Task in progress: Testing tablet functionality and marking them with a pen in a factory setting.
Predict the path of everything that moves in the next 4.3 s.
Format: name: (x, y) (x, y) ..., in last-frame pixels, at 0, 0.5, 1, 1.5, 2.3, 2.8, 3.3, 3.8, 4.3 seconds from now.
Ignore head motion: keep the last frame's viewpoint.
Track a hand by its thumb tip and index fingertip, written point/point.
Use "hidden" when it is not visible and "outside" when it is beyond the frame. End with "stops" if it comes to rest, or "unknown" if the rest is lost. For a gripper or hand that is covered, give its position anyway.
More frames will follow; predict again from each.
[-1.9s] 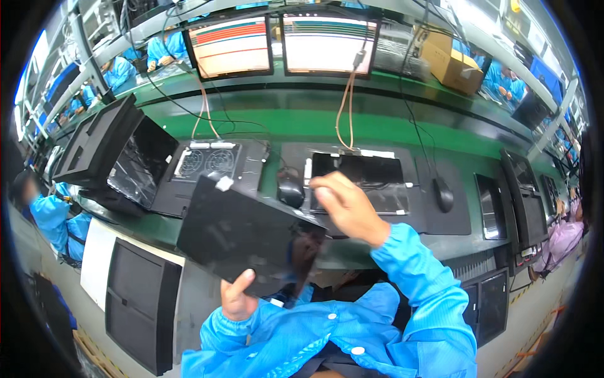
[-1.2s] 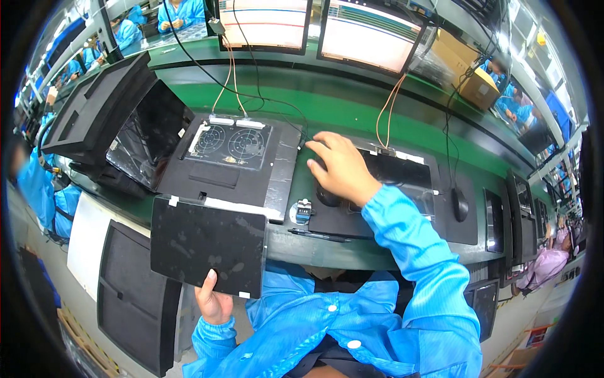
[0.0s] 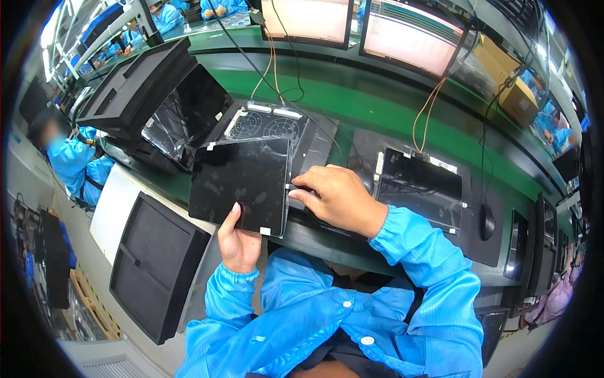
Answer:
black tablet: (240, 186) (261, 147) (271, 143) (257, 139) (274, 142) stops
black tablet: (421, 189) (421, 189) (421, 189) (421, 189) (421, 190) (144, 209) (148, 233) (148, 231) (151, 236)
black USB cable: (293, 187) (336, 139) (336, 139) (326, 150) (331, 157) stops
black USB cable: (468, 205) (468, 205) (468, 205) (468, 205) (471, 199) (472, 231) stops
left hand: (236, 208)/(242, 193) (264, 158)/(274, 154) (243, 154)/(228, 147) (228, 146)/(210, 133) (412, 215)/(430, 194) (124, 226)/(122, 214) (140, 253)/(133, 242) (131, 243)/(134, 243) (174, 242)/(170, 227)
right hand: (296, 200)/(299, 188) (299, 190)/(314, 153) (300, 189)/(311, 162) (325, 183)/(331, 167) (468, 208)/(471, 199) (496, 218)/(503, 204) (478, 224)/(488, 209) (477, 222)/(484, 207) (489, 219)/(502, 207)

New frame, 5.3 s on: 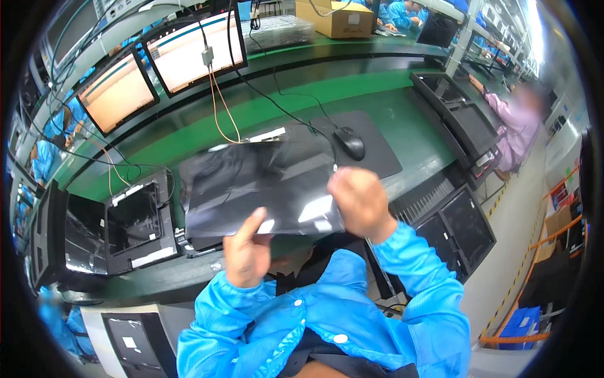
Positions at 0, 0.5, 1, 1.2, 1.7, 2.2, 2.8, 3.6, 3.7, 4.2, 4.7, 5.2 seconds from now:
black tablet: (262, 187) (191, 209) (201, 215) (207, 217) (252, 193) (267, 174) (263, 177) (254, 180) stops
black USB cable: (335, 166) (350, 165) (255, 194) (257, 196) (303, 156) (303, 156) (303, 156) hidden hidden hidden hidden hidden
left hand: (251, 214)/(258, 200) (182, 250)/(182, 240) (196, 255)/(193, 238) (200, 257)/(198, 240) (266, 250)/(276, 246) (252, 221)/(219, 183) (247, 218)/(225, 189) (241, 219)/(219, 193) (241, 219)/(220, 193) (241, 220)/(220, 193) (239, 222)/(218, 195) (242, 219)/(223, 192)
right hand: (340, 192)/(339, 184) (343, 160)/(343, 167) (263, 191)/(258, 189) (266, 194)/(260, 190) (309, 176)/(298, 176) (308, 163)/(307, 165) (308, 197)/(311, 176) (260, 141)/(266, 138) (259, 140)/(264, 137) (255, 151)/(262, 142) (259, 146)/(261, 143) (261, 150)/(267, 148)

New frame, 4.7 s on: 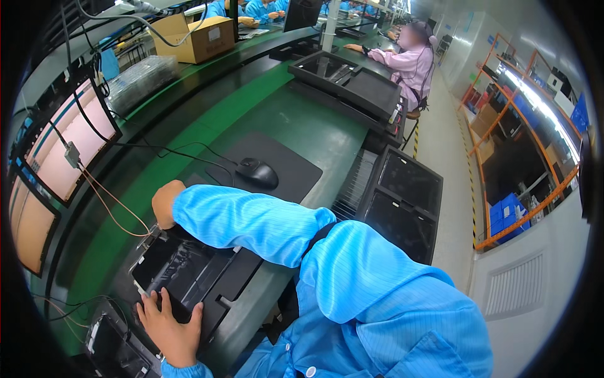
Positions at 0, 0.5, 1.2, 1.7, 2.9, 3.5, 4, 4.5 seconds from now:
black pen: hidden hidden hidden (202, 341) outside outside (220, 342) (217, 336)
left hand: (198, 312)/(161, 297) (199, 310)/(165, 293) (208, 301)/(171, 285) outside unknown
right hand: (169, 221)/(169, 215) (172, 225)/(176, 219) (171, 213)/(179, 199) (227, 342)/(207, 341) unknown

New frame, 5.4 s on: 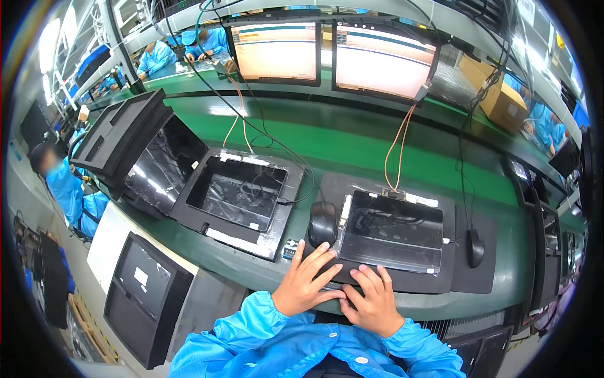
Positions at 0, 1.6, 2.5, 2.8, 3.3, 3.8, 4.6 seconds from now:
black tablet: (237, 192) (237, 192) (237, 192) (242, 191) (212, 223) (128, 321) hidden
left hand: (341, 299)/(341, 269) (323, 277)/(322, 260) (234, 224)/(225, 198) (249, 234)/(239, 200) (180, 248)/(175, 242) (110, 324)/(116, 321) (248, 280)/(248, 271)
right hand: (345, 303)/(348, 294) (352, 297)/(356, 282) (298, 215)/(302, 203) (287, 207)/(292, 198) (318, 201)/(321, 177) (322, 220)/(327, 198) (466, 232)/(473, 225)

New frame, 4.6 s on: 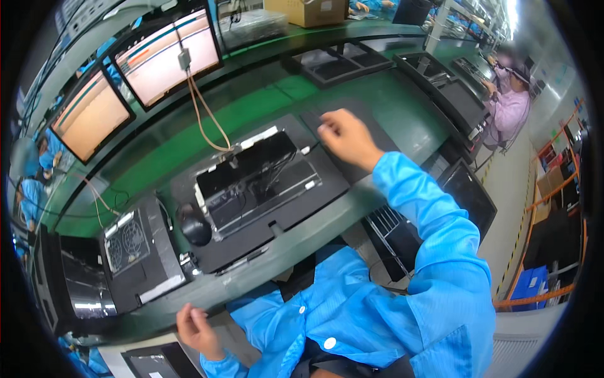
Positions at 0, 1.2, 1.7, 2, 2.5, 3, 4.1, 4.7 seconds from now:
black tablet: (323, 64) (388, 92) (392, 102) (392, 97) (332, 116) (158, 335) (149, 344) (178, 335)
black USB cable: hidden hidden hidden (166, 226) (166, 226) (175, 215) (147, 281) (166, 303)
black foam tray: (340, 62) (411, 113) (407, 123) (394, 135) stops
left hand: (193, 314)/(188, 307) (197, 287)/(198, 282) (204, 282)/(202, 278) (215, 282)/(215, 281) (222, 294)/(210, 246) (193, 355)/(175, 340) (174, 359)/(164, 346) (197, 361)/(189, 350)
right hand: (321, 132)/(325, 122) (472, 152)/(470, 141) (416, 106)/(413, 110) (412, 101)/(413, 110) (380, 119)/(365, 118) (178, 211)/(176, 207) (162, 272)/(141, 279) (181, 286)/(161, 304)

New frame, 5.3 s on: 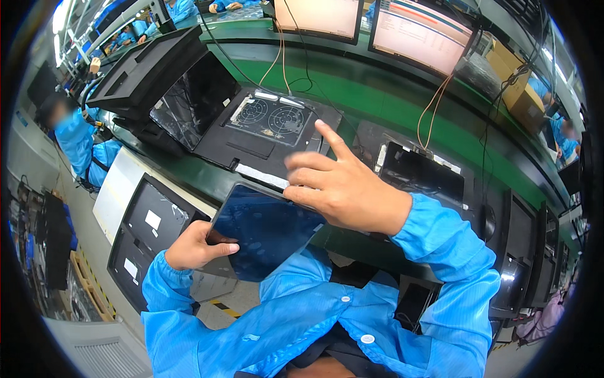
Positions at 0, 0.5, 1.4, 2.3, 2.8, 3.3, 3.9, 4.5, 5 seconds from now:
black tablet: (264, 232) (251, 148) (277, 131) (270, 132) stops
black USB cable: (291, 194) hidden hidden (325, 146) (325, 146) hidden hidden hidden hidden
black pen: (360, 233) (360, 233) (360, 233) (354, 232) (351, 234) (349, 233) (175, 276) (153, 271) (344, 244)
black foam tray: (146, 70) (146, 70) (146, 70) (145, 71) (95, 147) (121, 246) (106, 294) (106, 293) (117, 256)
left hand: (236, 253)/(238, 240) (207, 116)/(199, 97) (255, 160)/(244, 135) (152, 113)/(139, 86) (129, 208)/(120, 195) (155, 229)/(147, 224) (123, 271)/(116, 268) (127, 270)/(121, 267) (168, 258)/(161, 249)
right hand: (313, 204)/(294, 200) (300, 154)/(295, 145) (308, 154)/(310, 162) (376, 252)/(379, 241) (373, 250)/(376, 236) (369, 250)/(372, 241) (161, 287)/(158, 281) (141, 278)/(142, 276) (340, 248)/(344, 242)

